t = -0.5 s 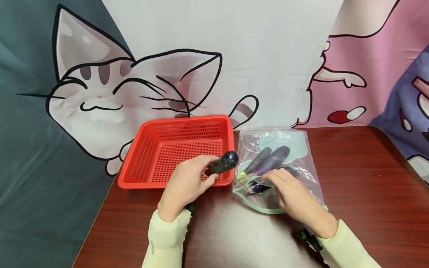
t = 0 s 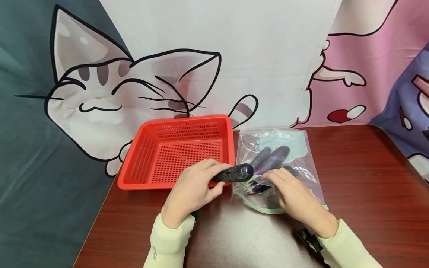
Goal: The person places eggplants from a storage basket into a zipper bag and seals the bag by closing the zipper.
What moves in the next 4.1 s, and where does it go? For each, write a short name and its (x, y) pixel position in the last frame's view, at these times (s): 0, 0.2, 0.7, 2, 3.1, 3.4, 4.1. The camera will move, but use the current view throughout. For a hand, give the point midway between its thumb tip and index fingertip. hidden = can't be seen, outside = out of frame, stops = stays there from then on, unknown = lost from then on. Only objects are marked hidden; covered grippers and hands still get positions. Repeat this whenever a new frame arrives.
dark purple eggplant: (233, 174) (238, 180) (241, 186) (260, 206) (271, 200) (273, 198) (273, 196)
left hand: (228, 178) (230, 180) (232, 186) (251, 209) (268, 205) (270, 205) (273, 203)

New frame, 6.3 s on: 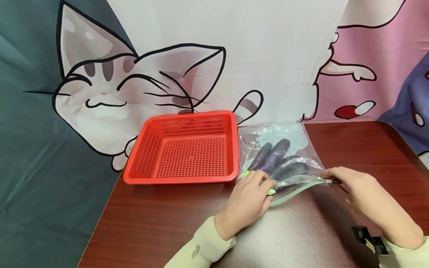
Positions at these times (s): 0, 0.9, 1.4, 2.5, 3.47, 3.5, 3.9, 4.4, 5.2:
left hand: (275, 191) (307, 173) (317, 174) (315, 174) (310, 175) (309, 175) (308, 175) stops
right hand: (327, 183) (322, 176) (319, 177) (320, 177) (321, 178) stops

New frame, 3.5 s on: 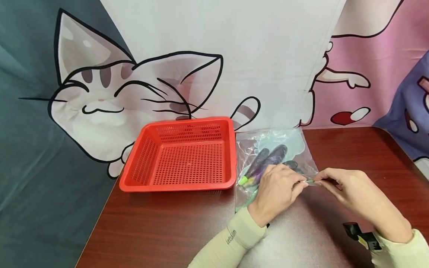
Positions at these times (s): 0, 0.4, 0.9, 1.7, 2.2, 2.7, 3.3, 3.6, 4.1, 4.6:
left hand: (307, 182) (306, 182) (305, 182) (303, 182) (302, 182) (300, 183) (298, 184) stops

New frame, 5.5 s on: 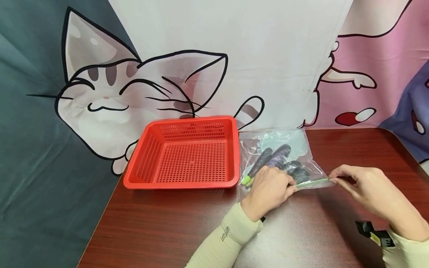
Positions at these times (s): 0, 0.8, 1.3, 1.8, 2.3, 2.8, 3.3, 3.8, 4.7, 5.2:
left hand: (296, 190) (294, 192) (293, 194) (292, 195) (291, 195) (290, 195) (288, 197) (282, 197) (280, 199) (279, 199)

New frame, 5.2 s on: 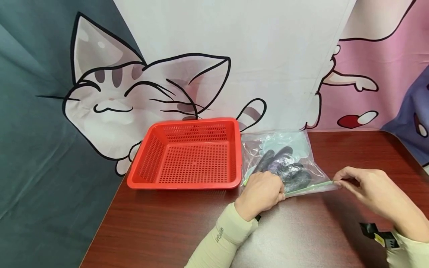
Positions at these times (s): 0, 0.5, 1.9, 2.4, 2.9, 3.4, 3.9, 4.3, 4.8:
left hand: (281, 200) (279, 200) (272, 200) (272, 201) (270, 201) (267, 201) (263, 200) stops

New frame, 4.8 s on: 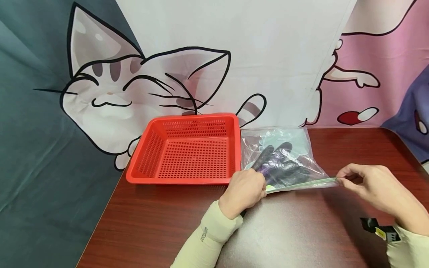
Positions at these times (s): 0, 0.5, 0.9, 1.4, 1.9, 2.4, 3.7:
left hand: (261, 195) (258, 194) (255, 192) (253, 190) (247, 187) (244, 188) (246, 199)
right hand: (340, 181) (343, 180) (344, 181) (345, 182) (346, 183) (346, 184) (338, 205)

